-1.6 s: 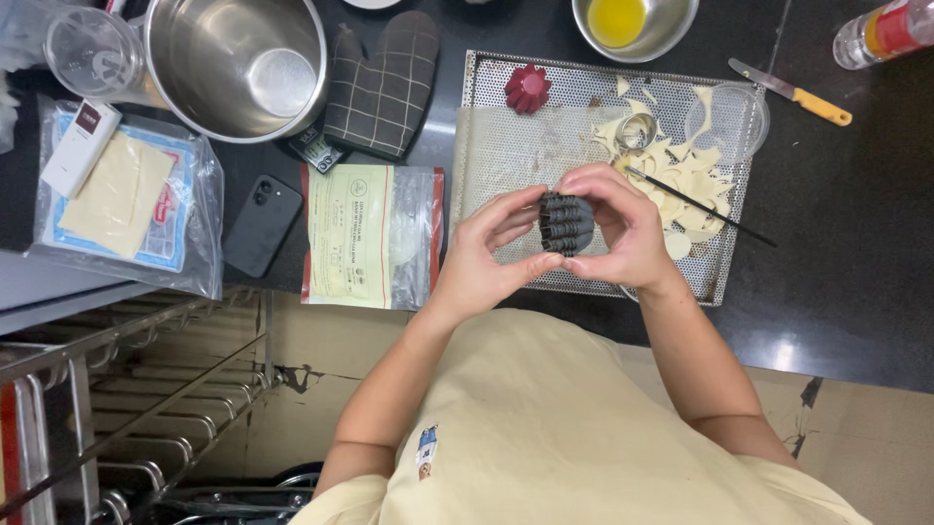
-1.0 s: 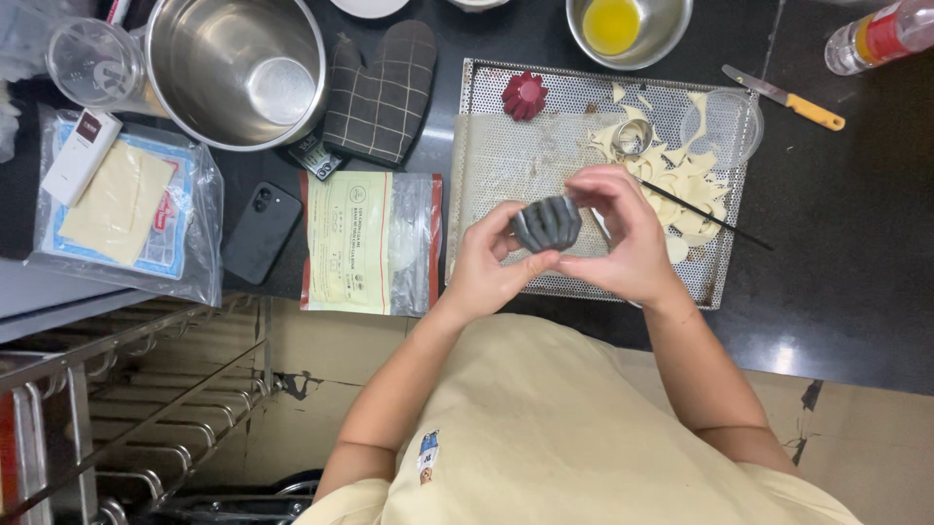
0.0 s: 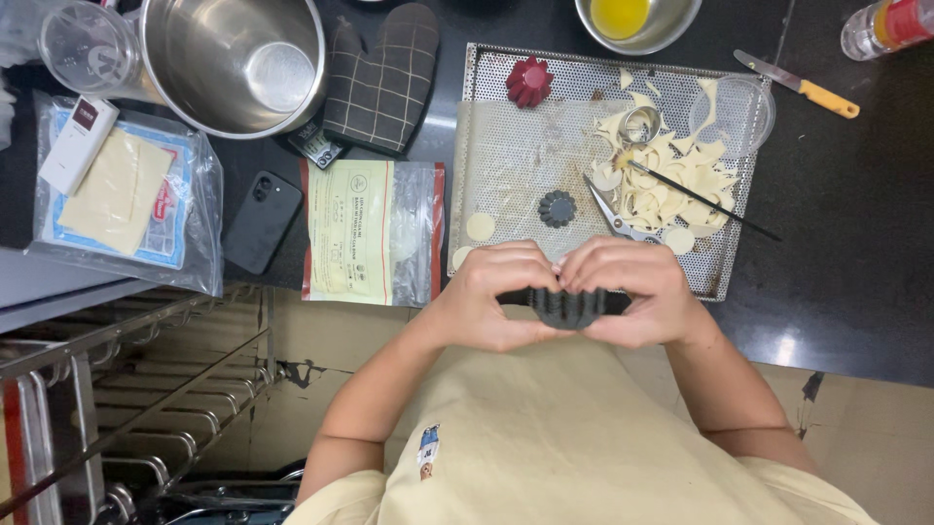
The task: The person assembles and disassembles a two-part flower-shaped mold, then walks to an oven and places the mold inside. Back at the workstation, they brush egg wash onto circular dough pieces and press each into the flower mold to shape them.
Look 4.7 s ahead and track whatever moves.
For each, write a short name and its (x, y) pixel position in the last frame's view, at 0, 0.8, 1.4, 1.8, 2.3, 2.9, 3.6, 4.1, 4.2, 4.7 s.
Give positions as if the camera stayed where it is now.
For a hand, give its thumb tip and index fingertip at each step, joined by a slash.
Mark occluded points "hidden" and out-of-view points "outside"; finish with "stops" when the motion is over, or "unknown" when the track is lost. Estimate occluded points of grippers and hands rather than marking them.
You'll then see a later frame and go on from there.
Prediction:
dark fluted flower mold, outer part: (568, 308) (535, 231) (543, 225) (548, 206) (550, 209) (573, 225) (567, 241) (576, 249) (575, 248) (616, 206)
dark fluted flower mold, inner part: (568, 296) (531, 231) (543, 221) (520, 192) (483, 199) (521, 225) (543, 240) (548, 246) (548, 247) (516, 217)
left hand: (559, 329)/(550, 295) (538, 231)/(536, 197) (511, 232)/(534, 195) (534, 196)/(521, 153) (473, 187)/(487, 186) (524, 235)/(525, 194) (555, 272)/(542, 205) (550, 277)/(548, 212) (549, 278)/(546, 211) (526, 229)/(526, 191)
right hand: (573, 318)/(581, 292) (555, 267)/(543, 196) (561, 233)/(553, 201) (529, 225)/(546, 179) (548, 230)/(552, 194) (571, 259)/(560, 198) (561, 275)/(555, 214) (563, 281)/(562, 219) (565, 279)/(566, 221) (662, 210)/(596, 180)

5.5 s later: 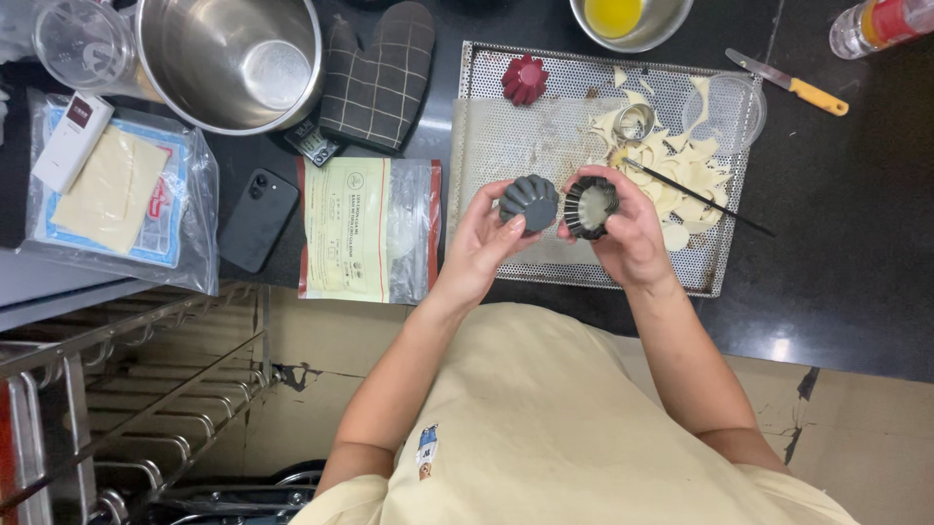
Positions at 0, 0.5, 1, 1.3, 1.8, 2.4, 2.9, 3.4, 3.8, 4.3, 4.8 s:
dark fluted flower mold, outer part: (591, 207) (580, 218) (580, 226) (581, 229) (580, 230) (617, 214) (576, 233) (573, 228) (586, 238) (587, 239) (575, 227)
dark fluted flower mold, inner part: (528, 203) (561, 214) (558, 221) (557, 222) (557, 224) (525, 213) (536, 220) (549, 224) (577, 239) (574, 243) (555, 233)
left hand: (520, 220)/(520, 188) (550, 243)/(553, 223) (556, 252)/(550, 242) (554, 254)/(553, 242) (554, 256)/(551, 241) (499, 221)/(514, 194) (546, 243)/(534, 219) (558, 261)/(553, 230) (582, 302)/(558, 207) (582, 291)/(564, 203) (565, 268)/(553, 187)
right hand: (616, 221)/(583, 174) (559, 250)/(576, 188) (563, 258)/(576, 199) (562, 255)/(580, 198) (563, 258)/(576, 201) (656, 234)/(605, 168) (547, 256)/(575, 199) (556, 259)/(571, 201) (595, 279)/(586, 199) (597, 272)/(573, 201) (595, 246)/(562, 179)

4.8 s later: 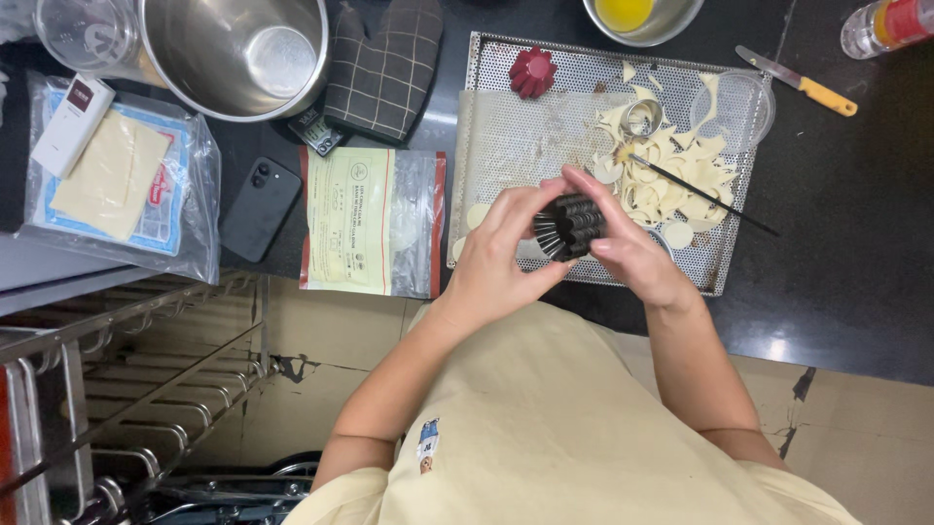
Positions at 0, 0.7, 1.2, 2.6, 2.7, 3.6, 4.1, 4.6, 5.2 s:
dark fluted flower mold, outer part: (579, 223) (600, 226) (596, 231) (601, 232) (598, 225) (545, 198) (551, 218) (558, 220) (599, 239)
dark fluted flower mold, inner part: (559, 229) (559, 233) (563, 237) (561, 236) (555, 229) (489, 186) (538, 218) (544, 219) (589, 244)
left hand: (568, 264)/(559, 182) (564, 271)/(554, 195) (568, 272)/(561, 198) (561, 275)/(556, 200) (560, 265)/(549, 188) (465, 177)/(504, 178) (551, 224)/(553, 197) (542, 228)/(545, 200) (596, 287)/(585, 202)
right hand: (599, 243)/(567, 174) (630, 239)/(582, 190) (613, 251)/(585, 191) (619, 251)/(586, 193) (617, 246)/(588, 189) (542, 222)/(543, 174) (555, 253)/(548, 192) (546, 258)/(549, 190) (629, 262)/(578, 201)

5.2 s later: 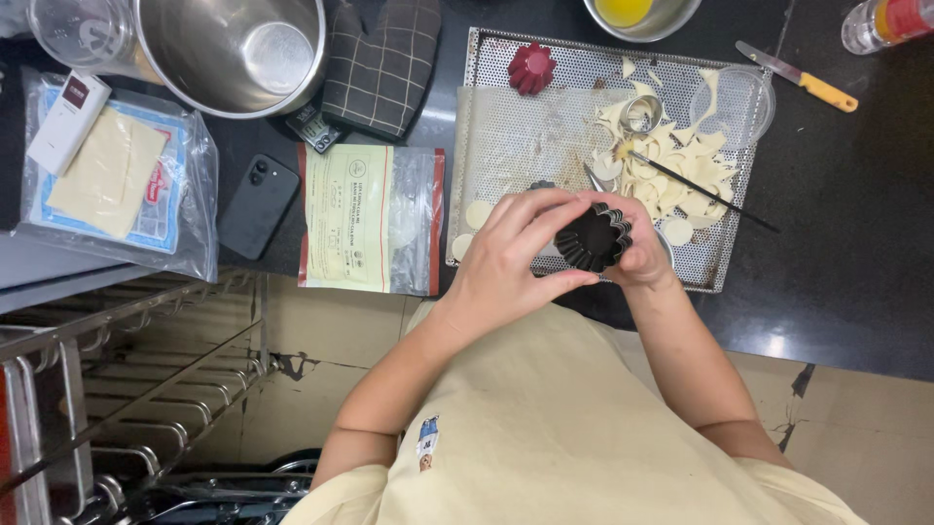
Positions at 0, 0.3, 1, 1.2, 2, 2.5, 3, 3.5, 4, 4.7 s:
dark fluted flower mold, outer part: (598, 236) (594, 239) (588, 229) (588, 229) (586, 186) (542, 199) (536, 199) (543, 199) (599, 193) (578, 226)
dark fluted flower mold, inner part: (588, 241) (584, 243) (576, 233) (577, 232) (486, 178) (484, 178) (486, 181) (489, 193) (547, 209) (569, 229)
left hand: (595, 284)/(585, 199) (585, 279)/(584, 202) (581, 269)/(578, 196) (582, 269)/(576, 195) (472, 185)/(486, 159) (475, 183)/(482, 160) (473, 186)/(489, 171) (484, 195)/(485, 178) (553, 243)/(538, 182) (572, 257)/(573, 197)
right hand: (629, 259)/(577, 198) (627, 256)/(565, 209) (609, 241)/(562, 206) (609, 239)/(561, 204) (566, 209)/(575, 164) (542, 220)/(538, 181) (526, 226)/(529, 172) (544, 222)/(545, 181) (635, 203)/(581, 182) (592, 250)/(566, 201)

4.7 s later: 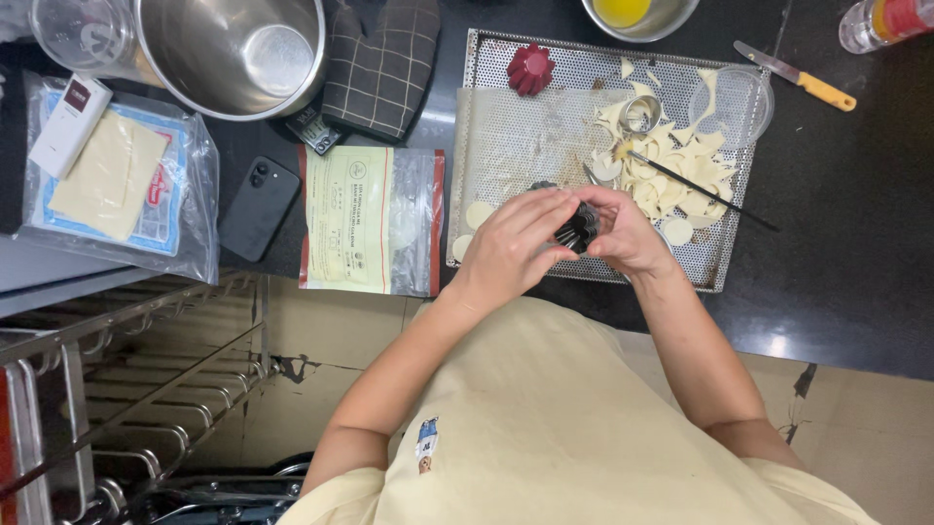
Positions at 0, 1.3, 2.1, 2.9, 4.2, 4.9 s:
dark fluted flower mold, outer part: (578, 226) (556, 170) (400, 358) (104, 520) (11, 326) outside
dark fluted flower mold, inner part: (569, 229) (549, 170) (400, 365) outside (10, 326) outside
dark fluted flower mold set: (543, 190) (499, 186) (373, 364) outside outside outside
left hand: (572, 257)/(573, 198) (487, 158)/(521, 164) (363, 377)/(352, 346) outside outside outside
right hand: (592, 250)/(566, 201) (544, 198)/(543, 142) (422, 368)/(379, 353) (136, 518)/(89, 504) outside outside

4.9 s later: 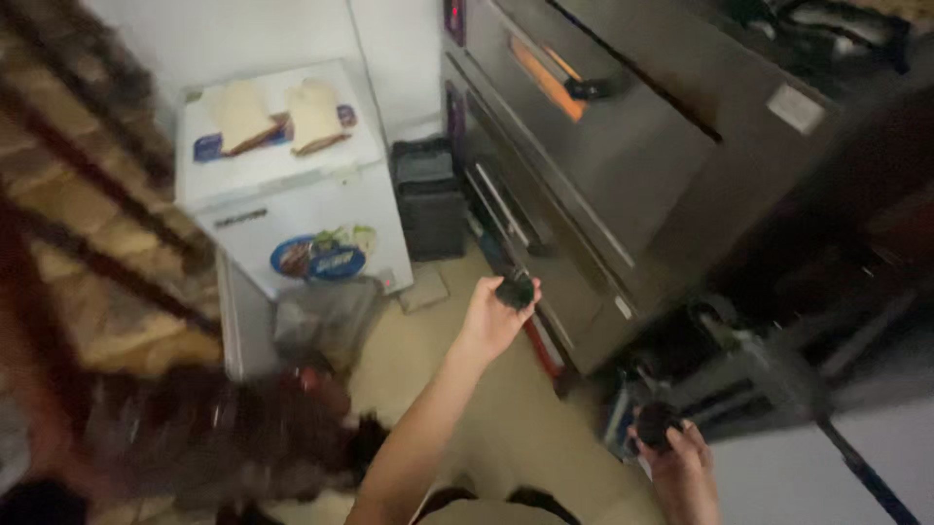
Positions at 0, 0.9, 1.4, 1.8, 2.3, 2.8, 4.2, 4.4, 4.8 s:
dark fluted flower mold, outer part: (657, 424) (575, 290) (558, 237) (628, 251) (645, 234) (695, 160) hidden hidden (711, 195)
dark fluted flower mold, inner part: (657, 423) (575, 288) (552, 234) (622, 249) (638, 232) (694, 159) hidden hidden (713, 193)
dark fluted flower mold set: (514, 290) (537, 198) (548, 212) (560, 165) (493, 226) hidden hidden hidden (679, 159)
steel oven door with window: (569, 109) (569, 109) (569, 109) (564, 112) (522, 130) (484, 134) stops
left hand: (499, 278)/(523, 278) (531, 168)/(547, 171) (548, 199)/(561, 193) (553, 152)/(561, 136) (489, 218)/(498, 203) (482, 273)/(492, 266) (746, 207)/(776, 195) (641, 198)/(638, 192) (414, 294)/(403, 304)
right hand: (675, 421)/(661, 409) (576, 282)/(592, 280) (526, 238)/(566, 213) (591, 237)/(642, 212) (574, 205)/(636, 180) (664, 144)/(715, 139) (493, 461)/(508, 440) (451, 414)/(449, 412) (506, 280)/(507, 269)

